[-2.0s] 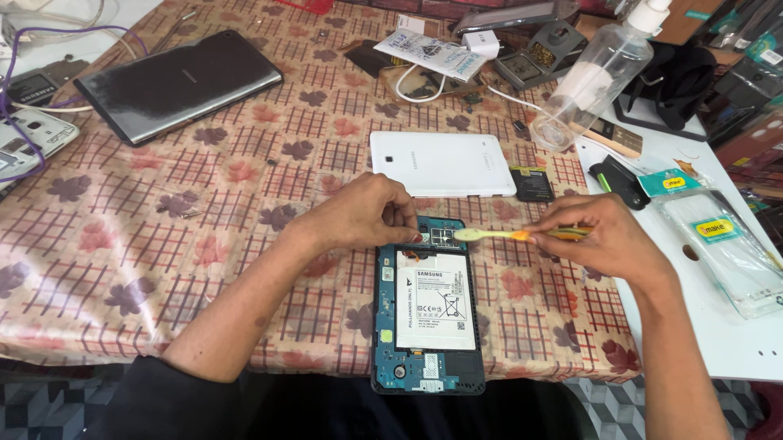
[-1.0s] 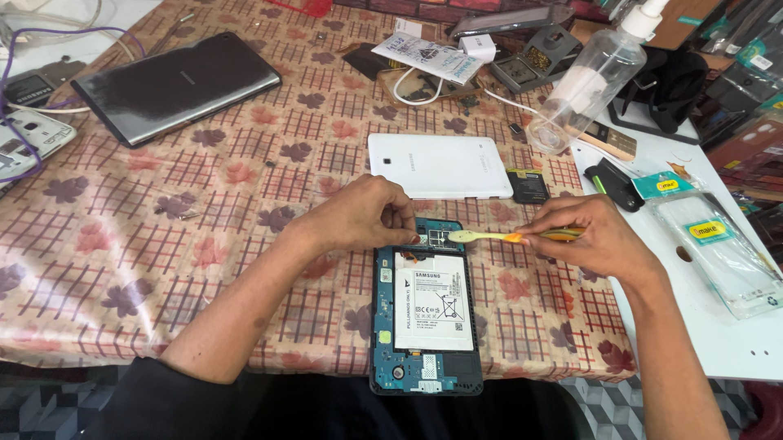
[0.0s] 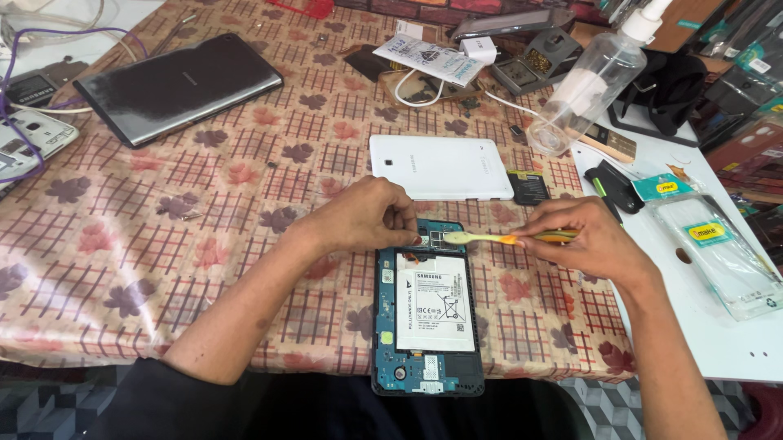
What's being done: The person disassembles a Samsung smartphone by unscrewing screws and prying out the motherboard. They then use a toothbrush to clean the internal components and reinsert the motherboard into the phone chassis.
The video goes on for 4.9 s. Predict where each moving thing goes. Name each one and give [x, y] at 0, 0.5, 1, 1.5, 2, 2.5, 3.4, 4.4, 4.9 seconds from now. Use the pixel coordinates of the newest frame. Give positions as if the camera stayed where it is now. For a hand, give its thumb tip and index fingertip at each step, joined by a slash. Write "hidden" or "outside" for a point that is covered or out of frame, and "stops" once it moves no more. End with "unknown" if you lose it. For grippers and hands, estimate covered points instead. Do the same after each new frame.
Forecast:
yellow and orange toothbrush: [509, 240] [502, 240] [498, 237] [454, 222] [480, 225] [451, 221] [483, 236] [486, 245] [456, 238]
left hand: [412, 241]/[407, 235] [411, 241]/[408, 234] [405, 234]/[406, 226] [398, 243]/[414, 200] [397, 241]/[416, 199] [386, 253]/[416, 207] [385, 255]/[413, 223] stops
right hand: [527, 249]/[518, 234] [522, 247]/[514, 235] [517, 246]/[507, 234] [469, 230]/[463, 221] [499, 232]/[490, 222] [467, 227]/[457, 217] [500, 246]/[493, 233] [501, 253]/[494, 243] [472, 246]/[463, 237]

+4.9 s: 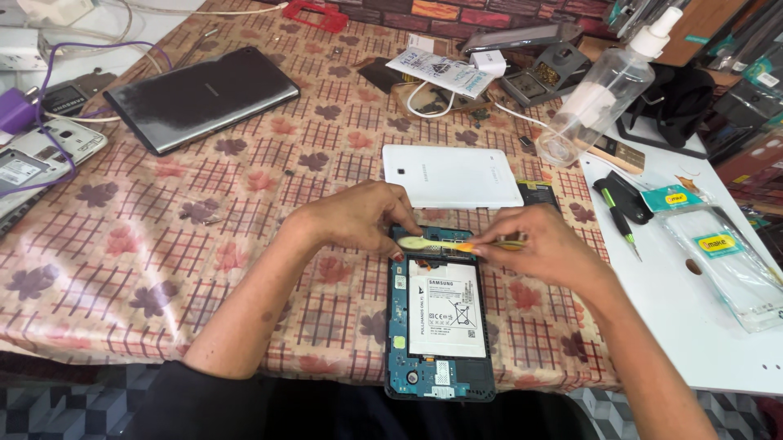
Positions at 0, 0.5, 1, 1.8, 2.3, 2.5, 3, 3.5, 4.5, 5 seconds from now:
yellow and orange toothbrush: [465, 247] [457, 248] [495, 247] [458, 276] [463, 278] [463, 299] [458, 268] [450, 263] [458, 239] [457, 234]
left hand: [393, 260]/[418, 235] [388, 239]/[420, 237] [399, 253]/[420, 237] [403, 255]/[418, 239] [402, 254]/[417, 237] [402, 254]/[417, 237] [390, 234]/[417, 236] [384, 227]/[431, 216] [391, 288]/[432, 207] [392, 286]/[431, 208]
right hand: [480, 255]/[472, 246] [475, 256]/[466, 247] [508, 254]/[498, 246] [474, 285]/[464, 275] [477, 291]/[466, 280] [475, 301]/[466, 294] [473, 282]/[471, 272] [465, 276]/[466, 269] [471, 243]/[469, 243] [473, 241]/[471, 237]

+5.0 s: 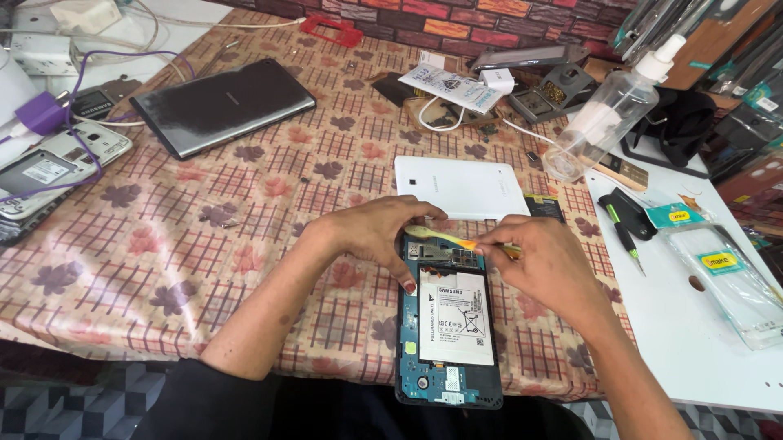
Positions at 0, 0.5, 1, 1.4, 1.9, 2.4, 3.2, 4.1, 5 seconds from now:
yellow and orange toothbrush: [467, 243] [474, 239] [461, 243] [472, 263] [479, 268] [469, 284] [472, 291] [469, 319] [473, 320]
left hand: [403, 292]/[443, 217] [402, 294]/[445, 220] [403, 291]/[441, 220] [402, 291]/[441, 220] [398, 244]/[436, 242] [414, 255]/[426, 240] [418, 255]/[426, 240] [420, 263]/[422, 244] [421, 284]/[421, 241]
right hand: [484, 251]/[481, 247] [494, 250]/[488, 240] [479, 250]/[476, 245] [488, 267]/[482, 256] [492, 276]/[489, 272] [485, 291]/[475, 279] [492, 298]/[478, 289] [485, 320]/[473, 313] [488, 323]/[478, 316]

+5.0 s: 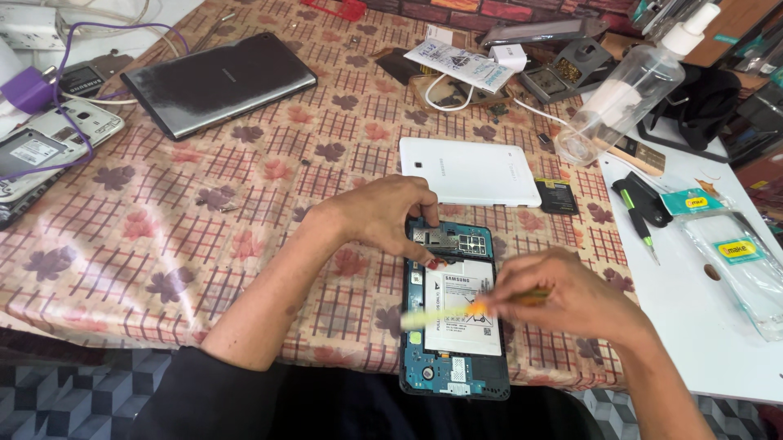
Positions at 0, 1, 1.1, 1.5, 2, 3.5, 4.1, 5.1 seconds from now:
yellow and orange toothbrush: [477, 308] [481, 340] [475, 328] [473, 329] [468, 334] [473, 332] [504, 349] [504, 353]
right hand: [492, 311]/[482, 303] [495, 344]/[478, 328] [495, 338]/[480, 324] [492, 335]/[482, 324] [486, 347]/[473, 332] [495, 337]/[480, 324] [525, 355]/[508, 339] [522, 360]/[509, 344]

